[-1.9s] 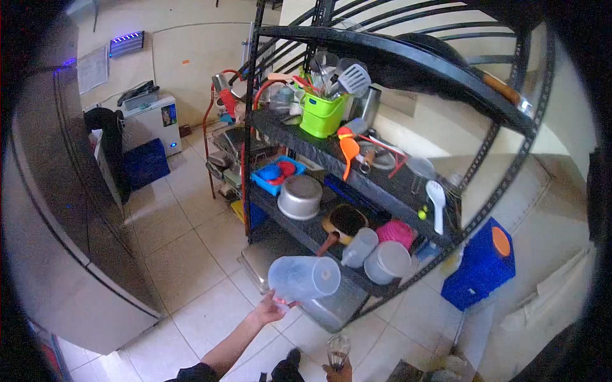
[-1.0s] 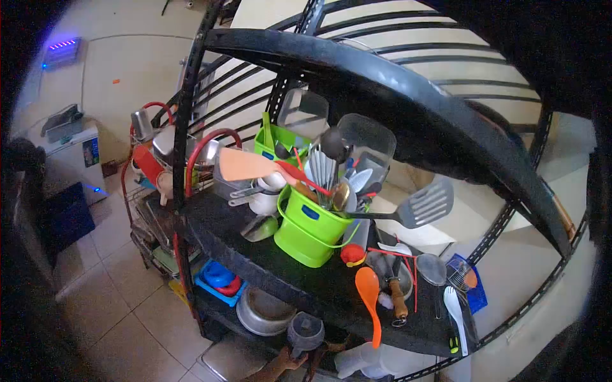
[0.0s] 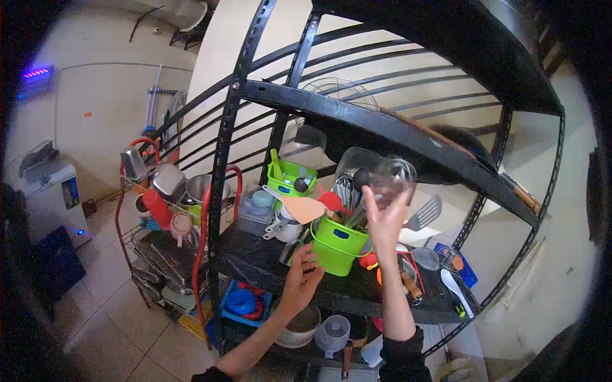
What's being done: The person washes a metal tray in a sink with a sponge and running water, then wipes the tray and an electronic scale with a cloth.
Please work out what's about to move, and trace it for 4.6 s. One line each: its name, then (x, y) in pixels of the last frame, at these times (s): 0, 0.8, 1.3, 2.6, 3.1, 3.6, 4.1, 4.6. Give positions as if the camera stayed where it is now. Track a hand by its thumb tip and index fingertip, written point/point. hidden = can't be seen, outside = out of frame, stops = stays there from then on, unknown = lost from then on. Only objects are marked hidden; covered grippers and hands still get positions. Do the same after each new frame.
metal wire whisk: (389, 182) (369, 193) (370, 196) hidden hidden hidden hidden hidden
left hand: (322, 271)/(310, 248) (245, 332)/(257, 309) (252, 343)/(253, 333) unknown
right hand: (369, 190)/(396, 179) (352, 204)/(365, 198) (357, 254)/(369, 241) unknown

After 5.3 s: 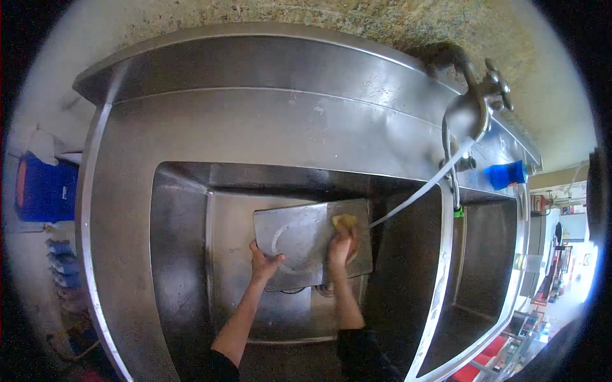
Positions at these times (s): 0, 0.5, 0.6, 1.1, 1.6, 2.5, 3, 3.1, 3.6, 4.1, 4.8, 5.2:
flat steel tray with oval indent: (313, 243) (312, 243) (313, 243) (313, 243) (311, 244) (313, 244) (312, 243) (311, 243) (309, 243) (306, 244) (303, 251) (300, 252)
yellow sponge: (344, 225) (305, 215) (273, 230) (282, 221) (289, 212) (294, 248) (282, 243) (306, 238) (318, 233) (329, 261) (340, 262) (348, 278)
left hand: (284, 256)/(260, 240) (282, 258)/(257, 242) (281, 258)/(257, 242) (281, 258)/(260, 244) (279, 259)/(256, 246) (280, 259)/(259, 247) (278, 261)/(249, 247) (275, 260)/(249, 248) (274, 257)/(252, 247) (272, 257)/(248, 246) (271, 269)/(243, 259) (271, 273)/(244, 265)
right hand: (329, 235)/(330, 228) (308, 224)/(309, 220) (290, 233)/(289, 229) (291, 230)/(295, 219) (296, 220)/(297, 211) (299, 257)/(301, 249) (296, 251)/(300, 243) (305, 247)/(305, 240) (313, 242)/(315, 235) (323, 271)/(323, 267) (335, 265)/(337, 263) (358, 247)/(360, 246)

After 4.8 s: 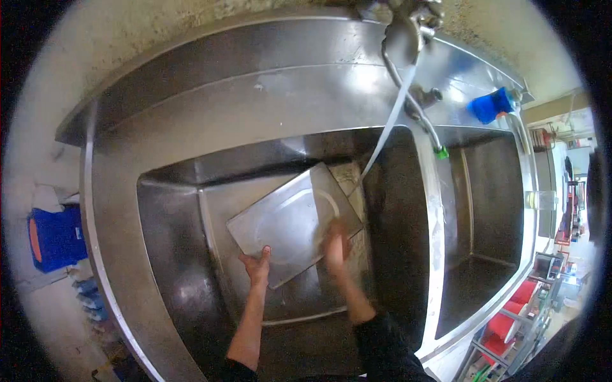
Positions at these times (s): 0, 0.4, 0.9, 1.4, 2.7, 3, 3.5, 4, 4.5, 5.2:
flat steel tray with oval indent: (295, 224) (292, 226) (286, 229) (307, 250) (293, 236) (292, 239) (286, 240) (291, 243) (294, 243) (294, 235)
yellow sponge: (336, 228) (344, 243) (357, 264) (372, 288) (327, 189) (289, 218) (327, 199) (331, 176) (336, 175) (243, 233)
left hand: (269, 248)/(244, 245) (270, 253)/(246, 250) (263, 253)/(239, 252) (260, 239)/(238, 225) (268, 264)/(259, 264) (245, 257)/(240, 257) (243, 244)/(234, 243) (251, 242)/(241, 239) (239, 246)/(246, 242) (224, 238)/(240, 232)
right hand: (330, 232)/(333, 230) (348, 210)/(352, 209) (333, 188)/(335, 193) (353, 263)/(350, 258) (324, 200)/(327, 195) (292, 229)/(290, 223) (312, 217)/(313, 213) (320, 190)/(321, 186) (323, 189)/(322, 185) (259, 244)/(252, 229)

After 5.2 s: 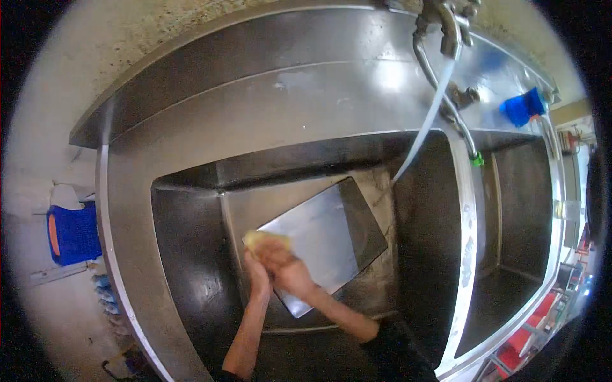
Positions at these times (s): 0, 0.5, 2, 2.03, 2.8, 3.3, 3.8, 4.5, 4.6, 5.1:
flat steel tray with oval indent: (318, 244) (314, 240) (306, 241) (307, 240) (316, 250) (311, 253) (301, 255) (314, 267) (313, 263) (309, 255)
yellow sponge: (264, 242) (283, 265) (293, 288) (284, 311) (363, 272) (343, 292) (260, 231) (351, 189) (350, 182) (340, 220)
left hand: (244, 245)/(262, 239) (251, 235)/(250, 230) (254, 243)/(242, 238) (254, 243)/(241, 238) (266, 263)/(252, 264) (260, 265)/(250, 261) (251, 270)/(240, 267) (277, 288)/(257, 280) (274, 286)/(252, 279) (257, 269)/(246, 265)
right hand: (280, 253)/(274, 237) (301, 272)/(289, 257) (309, 298)/(304, 283) (298, 313)/(290, 301) (352, 277)/(355, 274) (356, 290)/(352, 286) (289, 234)/(279, 228) (366, 204)/(358, 184) (362, 203)/(361, 182) (340, 241)/(340, 224)

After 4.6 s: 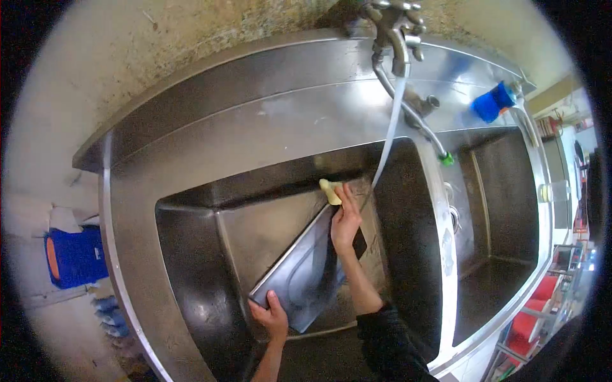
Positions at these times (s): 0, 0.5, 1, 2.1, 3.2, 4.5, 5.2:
flat steel tray with oval indent: (305, 267) (301, 263) (309, 258) (367, 290) (327, 259) (450, 217) (396, 166)
yellow sponge: (330, 192) (329, 227) (323, 213) (515, 108) (506, 103) stops
left hand: (271, 291)/(251, 287) (254, 277)/(244, 276) (248, 269)/(261, 267) (335, 315)/(307, 296) (225, 288)/(234, 273) (436, 164)/(395, 126) (288, 174)/(281, 169)
right hand: (345, 210)/(341, 191) (328, 247)/(327, 231) (320, 241)/(319, 223) (547, 134)/(544, 121) (434, 201)/(426, 176) (537, 219)/(528, 212) (486, 188)/(476, 180)

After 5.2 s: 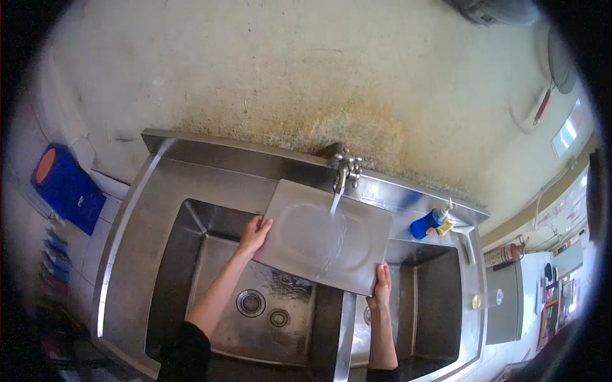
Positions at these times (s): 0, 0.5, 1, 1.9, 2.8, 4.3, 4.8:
flat steel tray with oval indent: (324, 237) (250, 250) (222, 297) outside hidden hidden (553, 304)
metal faucet cross handle: (353, 166) (353, 166) (349, 165) (446, 228) hidden hidden hidden
left hand: (271, 219)/(267, 218) (189, 235)/(193, 227) (204, 308)/(193, 305) outside unknown
right hand: (381, 266)/(377, 261) (329, 204)/(326, 202) (342, 158)/(344, 152) outside outside unknown

